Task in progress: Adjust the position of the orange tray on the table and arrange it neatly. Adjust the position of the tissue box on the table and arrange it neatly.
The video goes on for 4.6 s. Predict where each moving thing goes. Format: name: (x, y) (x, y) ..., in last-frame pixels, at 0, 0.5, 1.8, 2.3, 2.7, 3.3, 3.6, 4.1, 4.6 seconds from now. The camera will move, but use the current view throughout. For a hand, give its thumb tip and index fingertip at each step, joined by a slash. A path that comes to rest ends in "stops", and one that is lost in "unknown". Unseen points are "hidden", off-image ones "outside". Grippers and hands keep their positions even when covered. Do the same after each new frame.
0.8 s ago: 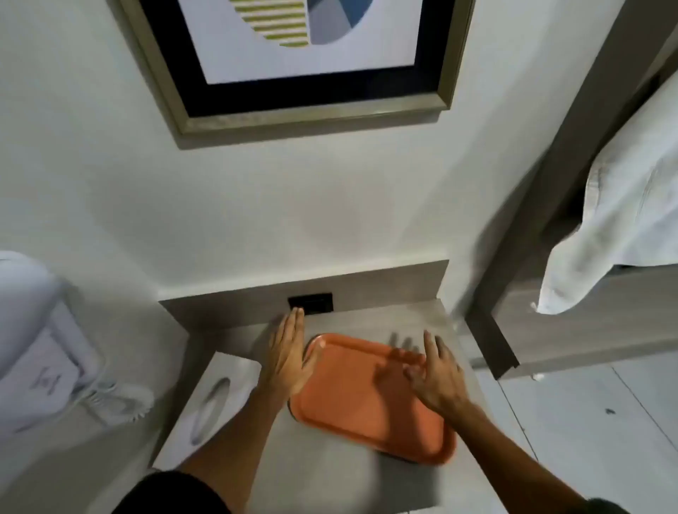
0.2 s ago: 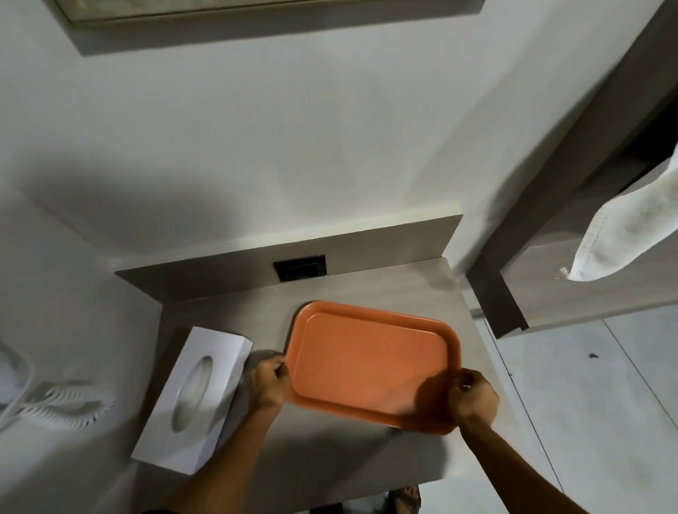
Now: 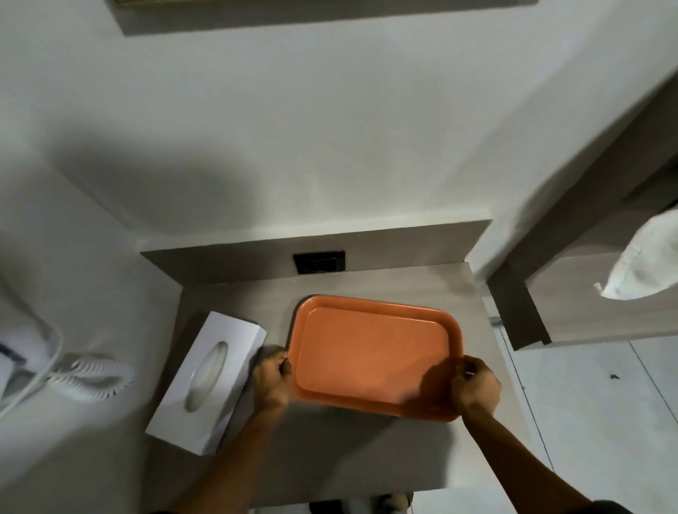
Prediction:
orange tray: (375, 357) (353, 333) (351, 317) stops
white tissue box: (207, 379) (207, 379) (207, 379) (207, 379) (207, 379) (210, 370) (195, 348) (197, 326) (195, 321)
left hand: (285, 362)/(294, 370) (272, 363)/(273, 361) (337, 405)/(314, 364) (298, 389)/(272, 358) (218, 405)/(186, 381) (227, 410)/(177, 378) (223, 377)/(166, 359) (224, 352)/(170, 336) (221, 349)/(176, 334)
right hand: (460, 370)/(461, 365) (434, 324)/(433, 318) (378, 403)/(378, 361) (344, 411)/(336, 364) (270, 439)/(260, 394) (247, 450)/(247, 400) (249, 448)/(247, 400) (248, 446)/(247, 399) (242, 431)/(248, 389)

